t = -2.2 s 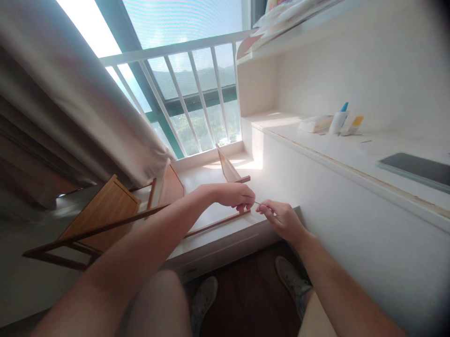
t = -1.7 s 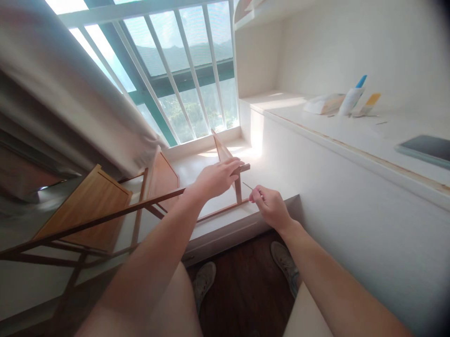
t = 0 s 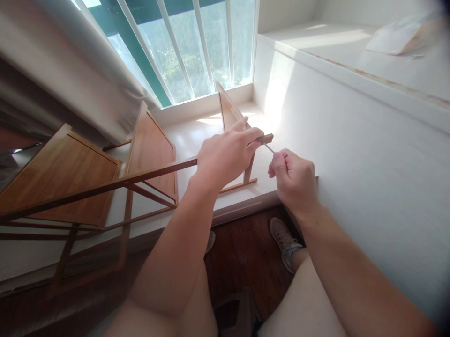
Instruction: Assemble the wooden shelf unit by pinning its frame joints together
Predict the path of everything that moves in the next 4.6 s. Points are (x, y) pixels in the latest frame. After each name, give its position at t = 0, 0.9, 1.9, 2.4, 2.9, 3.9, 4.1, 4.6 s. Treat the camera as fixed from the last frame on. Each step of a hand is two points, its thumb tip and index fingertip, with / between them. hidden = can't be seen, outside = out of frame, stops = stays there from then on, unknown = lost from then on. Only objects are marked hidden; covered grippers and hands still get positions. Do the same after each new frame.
right hand: (277, 155)/(272, 173) (275, 156)/(271, 174) (273, 157)/(271, 173) (269, 158)/(268, 179) (271, 154)/(269, 181) (271, 153)/(278, 174) (271, 152)/(276, 177) (270, 156)/(274, 176)

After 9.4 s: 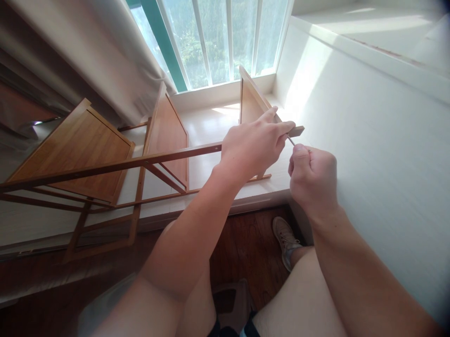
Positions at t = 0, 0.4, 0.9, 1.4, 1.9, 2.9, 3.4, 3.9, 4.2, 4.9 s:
right hand: (298, 146)/(297, 173) (297, 145)/(305, 171) (295, 149)/(298, 176) (299, 149)/(301, 176) (293, 152)/(298, 175) (294, 149)/(301, 174) (296, 148)/(297, 175) (294, 150)/(306, 172) (292, 151)/(299, 175) (290, 151)/(292, 174)

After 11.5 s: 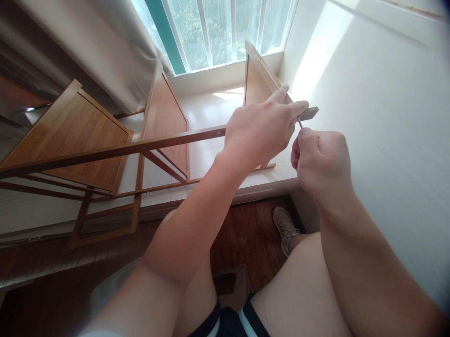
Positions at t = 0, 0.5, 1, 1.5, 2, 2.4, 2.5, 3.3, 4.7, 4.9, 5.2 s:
right hand: (300, 129)/(303, 161) (304, 128)/(319, 155) unknown

